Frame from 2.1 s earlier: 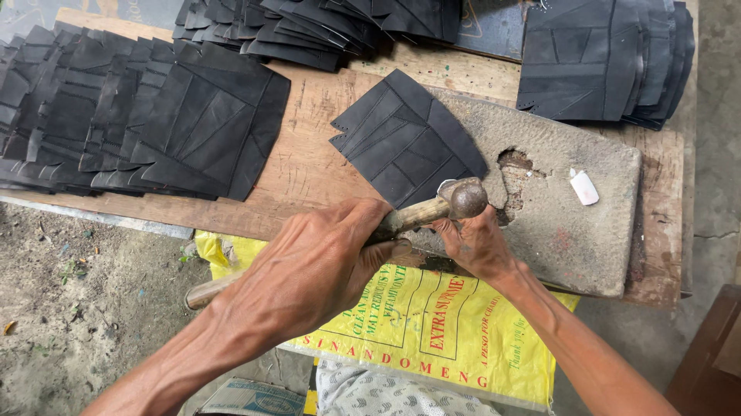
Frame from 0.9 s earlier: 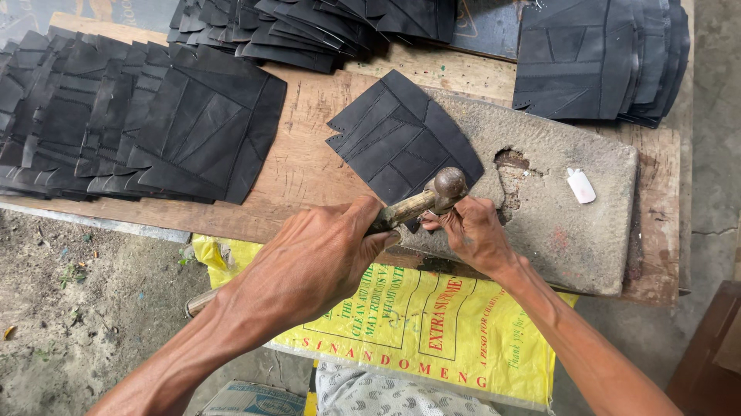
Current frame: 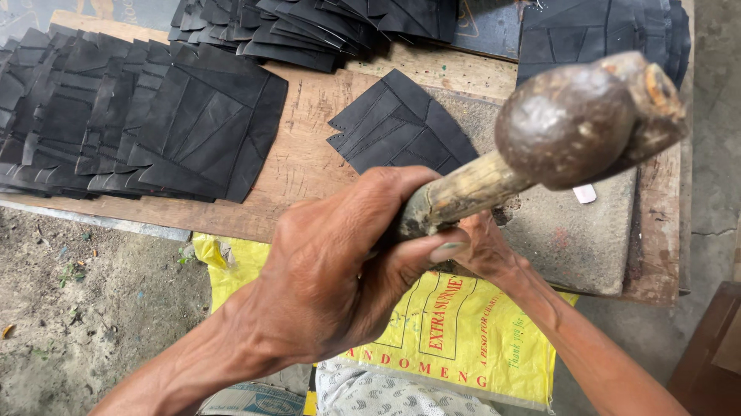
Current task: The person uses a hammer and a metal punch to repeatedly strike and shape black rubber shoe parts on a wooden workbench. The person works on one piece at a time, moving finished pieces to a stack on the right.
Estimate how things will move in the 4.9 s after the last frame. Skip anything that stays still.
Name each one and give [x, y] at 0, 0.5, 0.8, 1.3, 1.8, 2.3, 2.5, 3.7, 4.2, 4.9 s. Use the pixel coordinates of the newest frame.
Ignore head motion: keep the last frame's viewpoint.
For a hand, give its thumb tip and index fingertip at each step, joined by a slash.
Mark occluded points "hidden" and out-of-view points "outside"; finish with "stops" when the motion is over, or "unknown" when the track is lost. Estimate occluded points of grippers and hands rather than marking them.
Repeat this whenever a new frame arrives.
ball-peen hammer with wooden handle: [423, 211] [404, 214] [393, 205] [395, 208] [426, 203] [402, 212] [398, 209] [387, 211] [344, 180] [351, 172]
thin metal punch: hidden hidden hidden hidden hidden hidden hidden [454, 196] [470, 256] [492, 216]
black notched rubber shoe piece: [403, 139] [403, 139] [403, 139] [403, 139] [403, 139] [403, 139] [403, 139] [403, 139] [410, 144] [420, 155]
left hand: [454, 249]/[442, 183] [402, 226]/[378, 229] [397, 225]/[372, 226] [397, 226]/[372, 225] [433, 235]/[407, 216] [398, 233]/[370, 236] [398, 229]/[369, 233] [375, 229]/[363, 232] [382, 187]/[356, 174] [381, 182]/[364, 164]
right hand: [424, 249]/[426, 213] [428, 215]/[427, 208] [435, 205]/[433, 204] [435, 206]/[432, 206] [434, 218]/[432, 216] [439, 209]/[433, 213] [442, 201]/[435, 205] [448, 198]/[446, 205] [460, 264]/[457, 266] [477, 220]/[469, 223]

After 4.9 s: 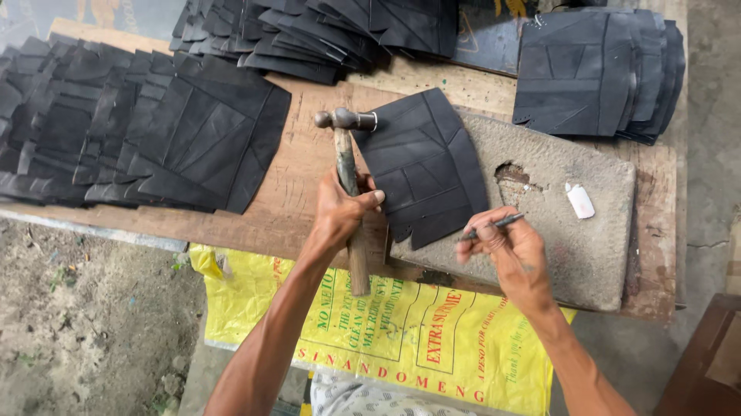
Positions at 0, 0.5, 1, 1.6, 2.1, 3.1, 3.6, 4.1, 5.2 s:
ball-peen hammer with wooden handle: [348, 181] [351, 178] [328, 153] [386, 218] [404, 238] [383, 230] [420, 234] [393, 223] [412, 226]
thin metal punch: [491, 226] [441, 226] [442, 225] [441, 226] hidden hidden hidden hidden hidden
left hand: [379, 191]/[362, 173] [382, 187]/[365, 175] [344, 161]/[327, 155] [385, 248]/[384, 201] [416, 266]/[409, 226] [393, 251]/[372, 238] [440, 254]/[425, 219] [397, 243]/[371, 241] [408, 241]/[390, 239]
right hand: [477, 231]/[469, 233] [437, 227]/[432, 229] [436, 225]/[428, 229] [433, 227]/[427, 229] [433, 233]/[427, 230] [439, 225]/[434, 227] [427, 242]/[428, 228] [441, 217]/[437, 219] [441, 222]/[436, 220]

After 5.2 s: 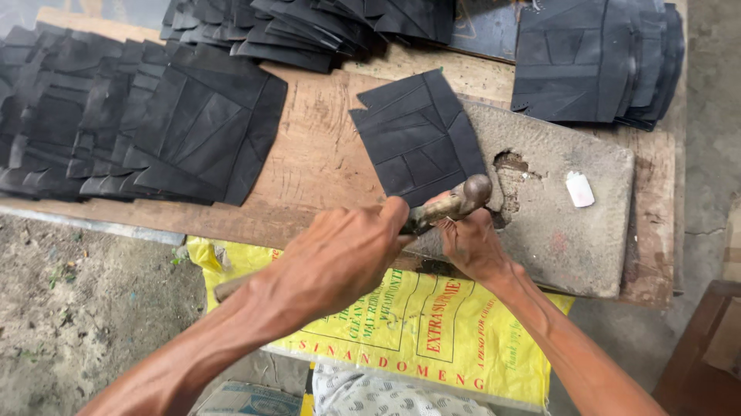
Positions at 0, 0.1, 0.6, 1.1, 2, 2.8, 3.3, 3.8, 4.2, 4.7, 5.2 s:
ball-peen hammer with wooden handle: [410, 222] [402, 223] [380, 216] [394, 210] [438, 212] [285, 230] [281, 224] stops
thin metal punch: hidden hidden [451, 208] [447, 211] hidden [443, 246] [479, 245] [474, 244] [489, 244] [487, 232] [496, 241]
black notched rubber shoe piece: [419, 141] [419, 141] [419, 141] [419, 141] [419, 141] [419, 141] [513, 48] [586, 46] [580, 64] stops
black notched rubber shoe piece: [210, 125] [210, 125] [210, 125] [210, 125] [210, 125] [210, 125] [210, 125] [210, 125] [210, 125] [213, 137] [403, 158]
left hand: [406, 238]/[387, 235] [394, 241]/[374, 242] [383, 234]/[362, 231] [395, 233]/[370, 227] [450, 226]/[433, 193] [353, 189]/[335, 162] [436, 61]/[429, 42] [533, 60]/[524, 34] [457, 54]/[453, 8] [195, 111]/[170, 88] [372, 175]/[358, 159]
right hand: [439, 218]/[433, 216] [444, 212]/[437, 208] [441, 207]/[442, 211] [436, 211]/[436, 211] [442, 225]/[440, 220] [441, 241]/[435, 230] [475, 238]/[464, 244] [491, 239]/[480, 245] [492, 233]/[480, 239] [488, 222]/[477, 230] [513, 225]/[499, 238]

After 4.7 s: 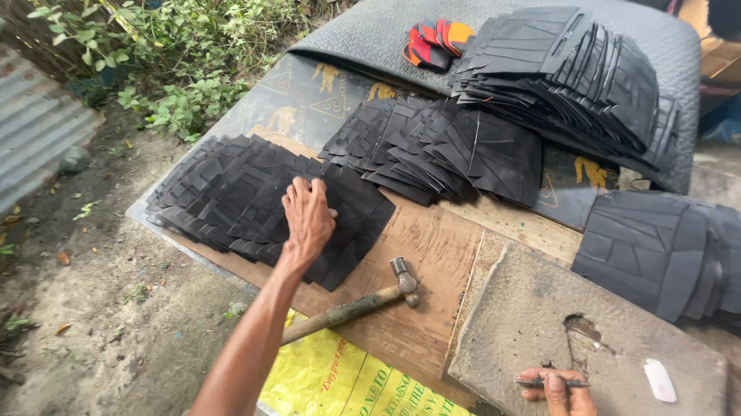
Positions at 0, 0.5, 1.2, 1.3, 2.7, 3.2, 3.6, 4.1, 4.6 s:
ball-peen hammer with wooden handle: [357, 309] [357, 309] [357, 309] [357, 309] [374, 286] [438, 329] [504, 354] [485, 350] [467, 343]
thin metal punch: [552, 382] [563, 395] [656, 330] [605, 349] [535, 362] [535, 365] [538, 363] [542, 360] [546, 357]
black notched rubber shoe piece: [330, 225] [484, 288] [525, 310] [525, 306] [554, 316] stops
left hand: [332, 209]/[323, 191] [457, 297]/[448, 280] [479, 333]/[474, 307] [481, 336]/[474, 310] [407, 298]/[392, 293] [475, 361]/[464, 352] outside/[542, 380] [506, 384]/[479, 380] [505, 380]/[478, 370]
right hand: [555, 372]/[542, 376] [583, 383]/[567, 393] [644, 326]/[636, 322] [614, 343]/[604, 338] [527, 361]/[521, 365] [521, 366]/[520, 366] [518, 369]/[517, 366] [521, 365]/[521, 362] [528, 359]/[521, 354]

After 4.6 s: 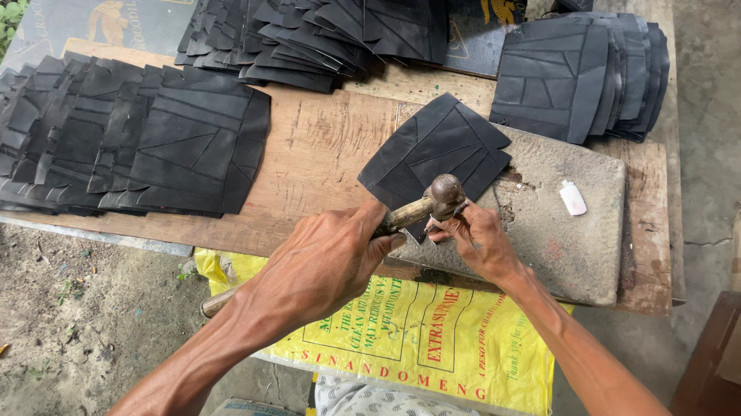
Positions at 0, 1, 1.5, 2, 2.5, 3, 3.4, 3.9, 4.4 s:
ball-peen hammer with wooden handle: [380, 225] [389, 220] [435, 232] [391, 223] [390, 221] [416, 221] [397, 218] [399, 218] [414, 221]
left hand: [395, 237]/[370, 238] [401, 236]/[374, 236] [458, 237]/[442, 218] [401, 238]/[377, 241] [402, 235]/[376, 236] [424, 236]/[403, 234] [403, 236]/[379, 236] [406, 236]/[381, 235] [404, 230]/[398, 232]
right hand: [436, 220]/[431, 219] [432, 222]/[430, 223] [434, 231]/[430, 229] [449, 210]/[435, 209] [440, 215]/[437, 221] [435, 222]/[435, 222] [442, 211]/[439, 215] [440, 215]/[438, 221] [439, 220]/[441, 222]

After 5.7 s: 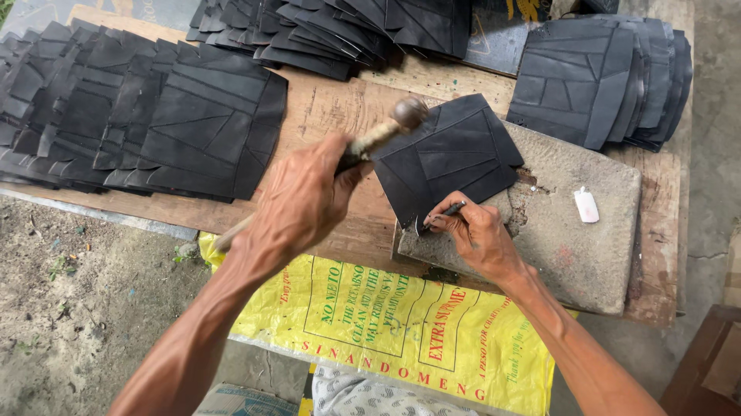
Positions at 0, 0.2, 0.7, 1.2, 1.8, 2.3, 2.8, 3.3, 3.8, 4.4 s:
ball-peen hammer with wooden handle: [345, 155] [360, 181] [384, 208] [407, 221] [396, 218] [408, 217] [391, 215] [446, 224] [401, 214] [416, 207]
left hand: [364, 164]/[344, 165] [380, 193]/[352, 194] [404, 226]/[381, 209] [409, 238]/[384, 241] [405, 234]/[375, 234] [417, 229]/[397, 229] [397, 234]/[366, 235] [455, 236]/[431, 219] [398, 234]/[374, 236] [422, 225]/[401, 212]

